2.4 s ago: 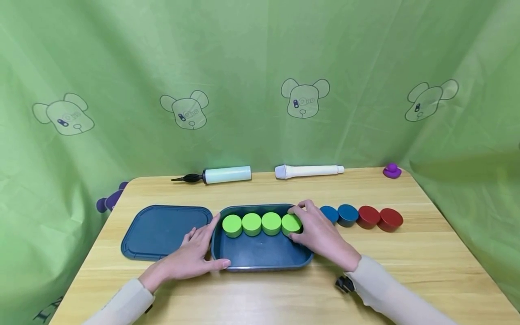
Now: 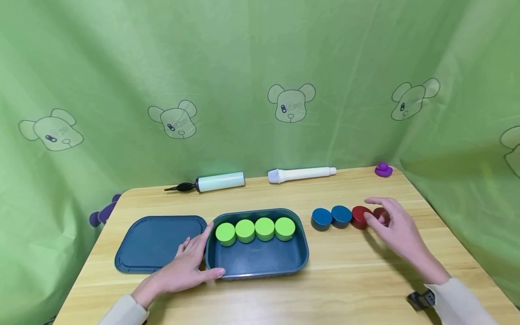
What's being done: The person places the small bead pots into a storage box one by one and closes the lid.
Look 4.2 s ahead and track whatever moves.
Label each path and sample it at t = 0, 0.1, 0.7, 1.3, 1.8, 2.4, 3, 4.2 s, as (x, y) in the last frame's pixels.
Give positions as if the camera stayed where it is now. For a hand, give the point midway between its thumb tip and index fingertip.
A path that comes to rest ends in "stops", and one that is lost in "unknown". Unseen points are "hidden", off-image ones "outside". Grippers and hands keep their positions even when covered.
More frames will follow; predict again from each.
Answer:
red bead pot: (381, 216) (381, 216) (384, 219) (390, 218) (385, 212) (365, 209) (325, 209) (256, 240)
right hand: (376, 207) (381, 207) (390, 216) (396, 214) (390, 209) (371, 205) (332, 207) (265, 237)

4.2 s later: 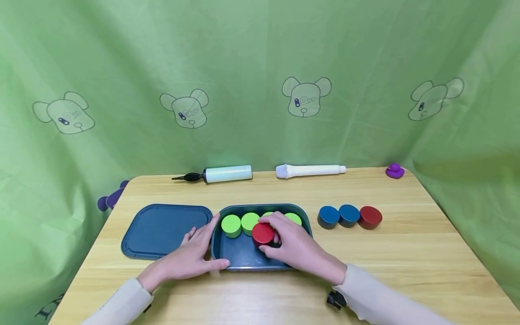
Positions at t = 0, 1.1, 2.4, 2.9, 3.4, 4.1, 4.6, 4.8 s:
red bead pot: (263, 235) (235, 247) (228, 245) stops
right hand: (272, 233) (248, 249) (254, 237) (266, 229) (294, 222) (329, 215) (355, 209) (363, 209)

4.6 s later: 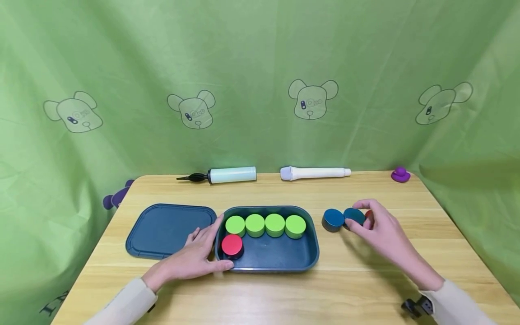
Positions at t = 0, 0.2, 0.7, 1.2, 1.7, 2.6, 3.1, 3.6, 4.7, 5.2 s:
red bead pot: (370, 216) (370, 216) (376, 220) (375, 221) (379, 219) (360, 209) (336, 208) (310, 215) (266, 234) (260, 242)
right hand: (361, 212) (369, 213) (381, 218) (383, 221) (387, 217) (369, 208) (347, 208) (322, 216) (277, 235) (270, 244)

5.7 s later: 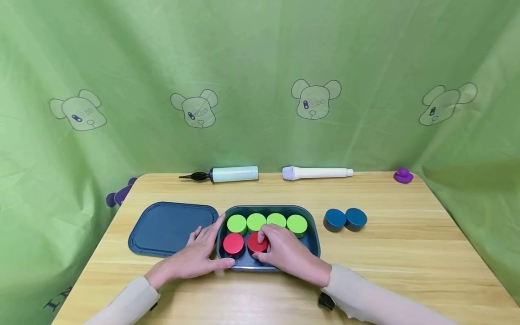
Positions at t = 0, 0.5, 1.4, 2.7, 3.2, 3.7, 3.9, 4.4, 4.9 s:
right hand: (270, 248) (271, 246) (278, 235) (330, 213) (351, 215) (365, 218) (365, 218) (363, 219) (367, 215)

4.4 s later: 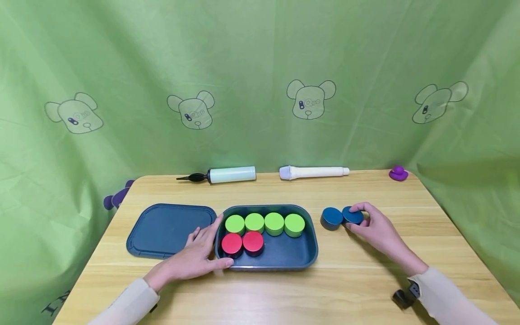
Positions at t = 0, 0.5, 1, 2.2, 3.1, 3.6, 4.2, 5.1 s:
blue bead pot: (352, 217) (354, 214) (351, 212) (307, 222) (283, 238) (275, 242) stops
right hand: (359, 217) (364, 213) (360, 212) (317, 224) (294, 239) (288, 245) (290, 242) (323, 210)

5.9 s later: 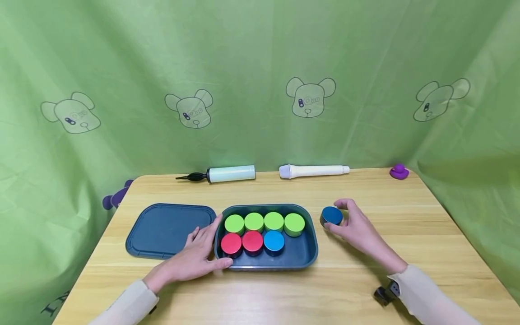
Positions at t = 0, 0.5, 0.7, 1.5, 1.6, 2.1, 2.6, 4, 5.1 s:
blue bead pot: (331, 217) (331, 215) (331, 216) (333, 215) (333, 215) (332, 214) (318, 217) (299, 243) (295, 244)
right hand: (342, 212) (340, 217) (341, 216) (343, 213) (343, 213) (343, 214) (328, 218) (310, 245) (308, 245)

